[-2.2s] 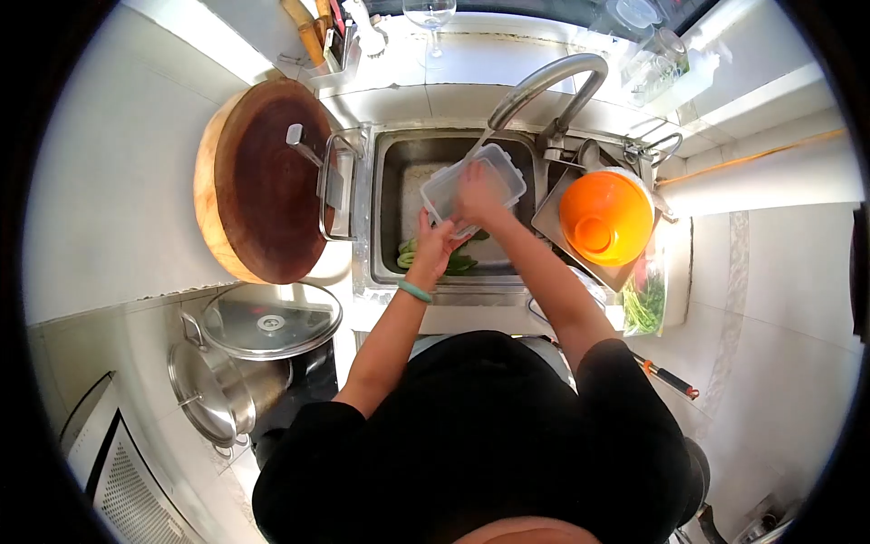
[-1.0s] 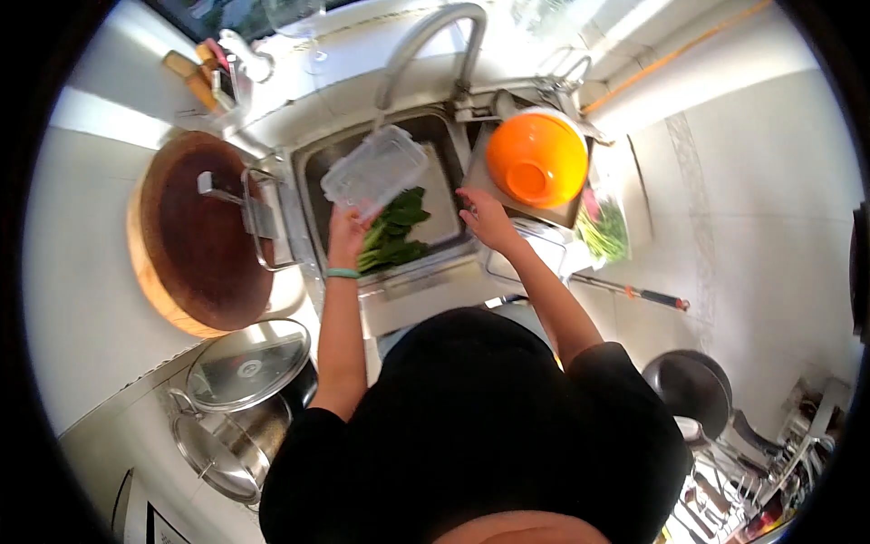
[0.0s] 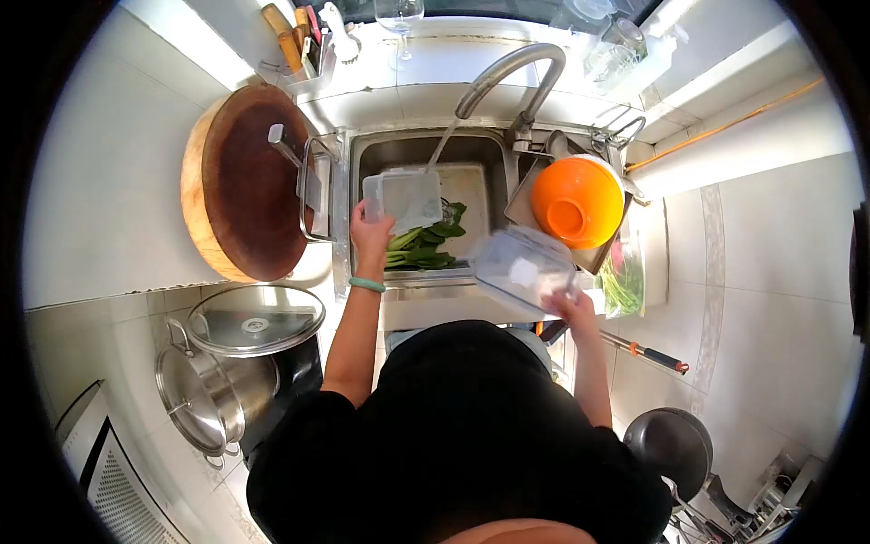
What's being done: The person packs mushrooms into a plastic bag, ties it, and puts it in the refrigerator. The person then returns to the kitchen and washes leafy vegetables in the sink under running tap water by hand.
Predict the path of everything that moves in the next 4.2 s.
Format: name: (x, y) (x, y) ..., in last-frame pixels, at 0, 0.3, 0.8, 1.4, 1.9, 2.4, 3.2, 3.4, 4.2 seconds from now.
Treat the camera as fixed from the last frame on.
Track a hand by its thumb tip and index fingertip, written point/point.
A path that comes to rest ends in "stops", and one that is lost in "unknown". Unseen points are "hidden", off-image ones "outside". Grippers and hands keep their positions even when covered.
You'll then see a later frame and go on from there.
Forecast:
clear plastic food container: (402, 200) (369, 200) (350, 204) (364, 202) (359, 216) (331, 218) outside outside outside
clear container lid with blue seal: (523, 271) (440, 188) (450, 179) (495, 156) (479, 188) (457, 231) (359, 454) outside outside
left hand: (390, 218)/(372, 202) (369, 217)/(339, 207) (364, 231)/(328, 216) (376, 238)/(344, 214) (372, 247)/(351, 225) (353, 258)/(334, 242) outside outside outside
right hand: (556, 294)/(554, 290) (462, 202)/(462, 200) (476, 175)/(485, 178) (517, 144)/(524, 151) (500, 179)/(515, 174) (489, 215)/(499, 212) (395, 380)/(364, 356) (367, 506)/(340, 489) outside

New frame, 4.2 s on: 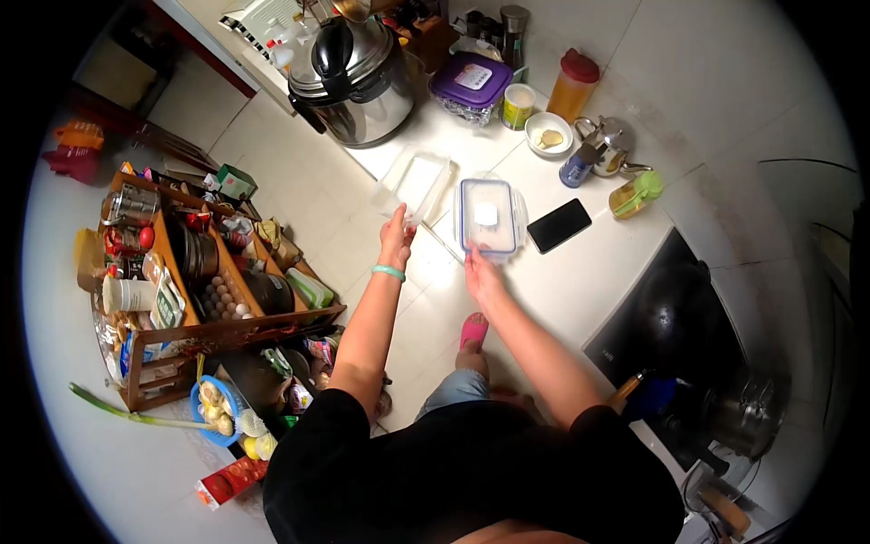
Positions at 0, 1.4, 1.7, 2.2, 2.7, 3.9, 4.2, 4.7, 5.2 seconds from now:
left hand: (404, 203)/(404, 215) outside (645, 543)/outside (642, 504)/(647, 503) (648, 522)/(655, 518) (651, 536)/(654, 530) stops
right hand: (473, 249)/(479, 244) outside/(592, 539) outside outside outside (642, 539)/(643, 536) (647, 537)/(647, 534) stops

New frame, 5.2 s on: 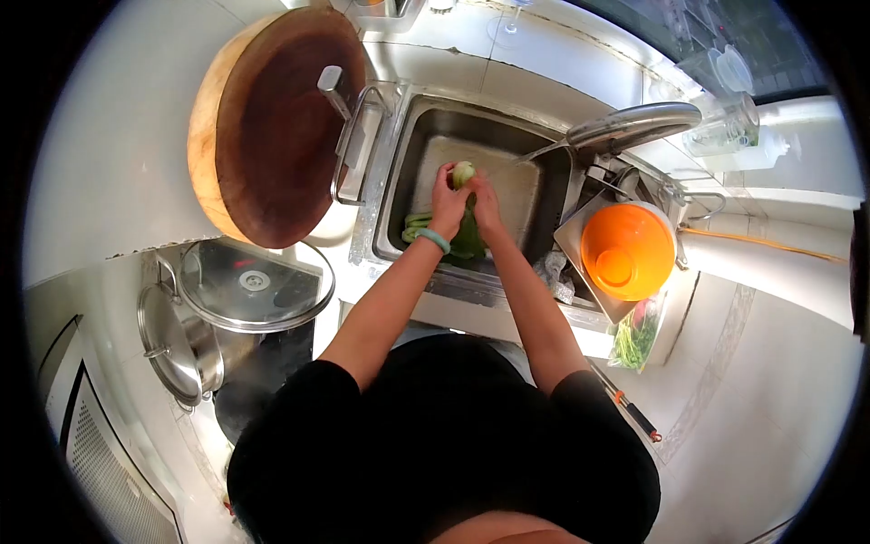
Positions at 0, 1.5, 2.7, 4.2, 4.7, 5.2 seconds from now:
bunch of leafy greens: (466, 208) (468, 218) (445, 220) (448, 217) (462, 222) (457, 216)
left hand: (474, 181)/(462, 166) (455, 181)/(460, 175) (452, 192)/(454, 170) (459, 187)/(462, 174) (458, 181)/(459, 177) (456, 180)/(456, 179)
right hand: (479, 175)/(469, 169) (467, 194)/(471, 174) (466, 198)/(456, 184) (465, 191)/(463, 187) (464, 182)/(466, 178) (467, 187)/(467, 178)

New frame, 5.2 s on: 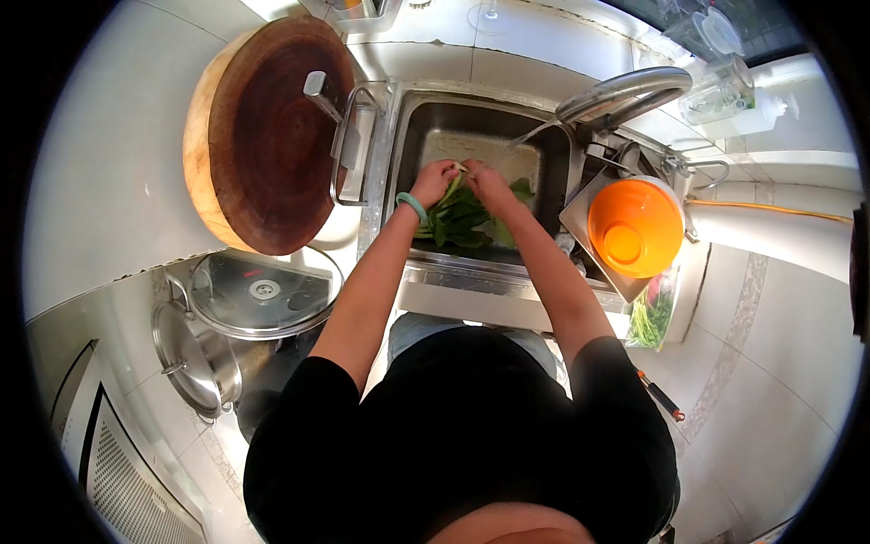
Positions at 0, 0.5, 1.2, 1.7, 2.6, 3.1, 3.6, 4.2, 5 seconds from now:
bunch of leafy greens: (459, 207) (459, 206) (466, 206) (466, 205) (461, 210) (462, 206) (468, 206) (469, 209) (453, 184)
left hand: (455, 171)/(456, 170) (450, 167)/(458, 158) (455, 173)/(462, 162) (462, 166)/(468, 162) (458, 181)/(459, 161) (456, 179)/(465, 165) (455, 183)/(465, 163) (466, 177)/(464, 168) (451, 156)/(450, 150)
right hand: (467, 177)/(466, 168) (460, 169)/(461, 161) (465, 183)/(464, 166) (471, 169)/(469, 164) (464, 185)/(463, 167) (475, 179)/(470, 170) (462, 186)/(464, 171) (454, 165)/(454, 163) (468, 188)/(474, 178)

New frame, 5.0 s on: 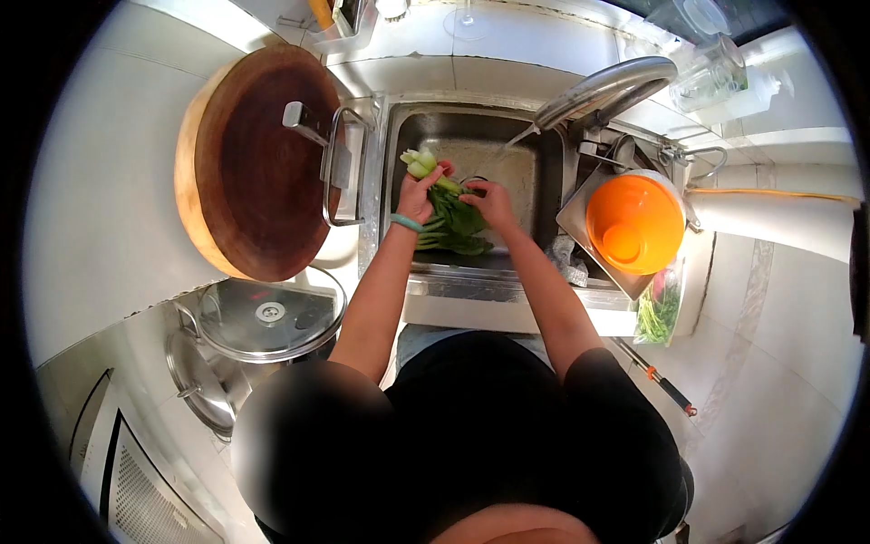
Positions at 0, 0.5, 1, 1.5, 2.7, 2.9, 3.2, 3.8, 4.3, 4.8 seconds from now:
bunch of leafy greens: (446, 194) (434, 198) (433, 201) (437, 197) (451, 195) (442, 201) (448, 206) (460, 198) (454, 196) (466, 208)
left hand: (440, 167)/(439, 161) (435, 174)/(422, 168) (439, 179)/(425, 172) (421, 170)/(412, 168) (426, 177)/(416, 171) (446, 188)/(434, 177) (452, 192)/(443, 174) (447, 193)/(438, 184) (437, 195)/(429, 183) (462, 195)/(465, 180)
right hand: (462, 198)/(468, 187) (452, 201)/(449, 186) (448, 203)/(449, 199) (463, 192)/(464, 183) (490, 188)/(499, 188) (459, 198)/(465, 180) (455, 196)/(454, 183) (492, 164)/(488, 167) (479, 166)/(474, 161) (461, 181)/(465, 185)

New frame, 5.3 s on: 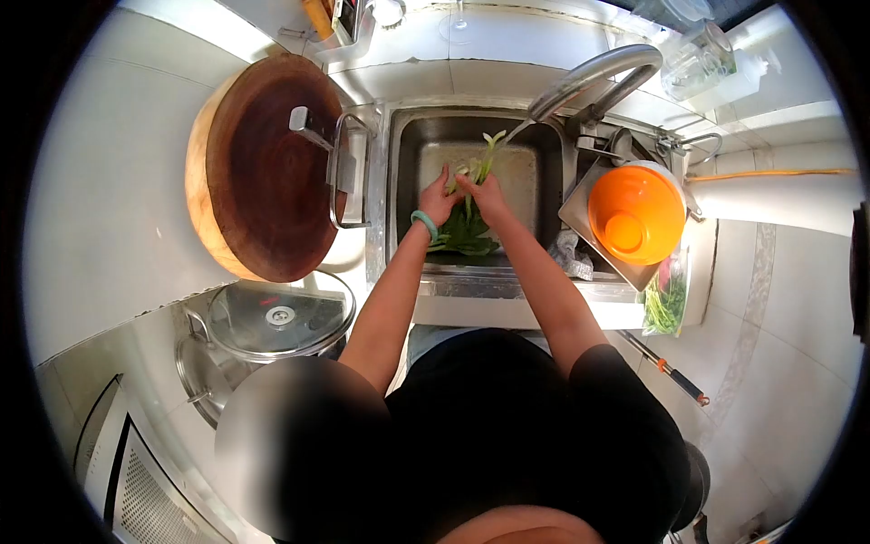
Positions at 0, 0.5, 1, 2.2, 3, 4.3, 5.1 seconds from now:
orange plastic bowl: (636, 215) (636, 215) (636, 215) (636, 215) (636, 215) (633, 212) (660, 271)
left hand: (459, 192)/(453, 175) (464, 197)/(458, 194) (449, 185)/(449, 181) (440, 198)/(442, 193) (478, 173)/(479, 169) (486, 190)/(483, 182) (467, 179)/(463, 169)
right hand: (461, 175)/(465, 176) (478, 149)/(475, 155) (495, 156)/(495, 156) (489, 164)/(486, 167) (473, 215)/(480, 173) (634, 237)/(683, 203) (665, 311)/(721, 273)

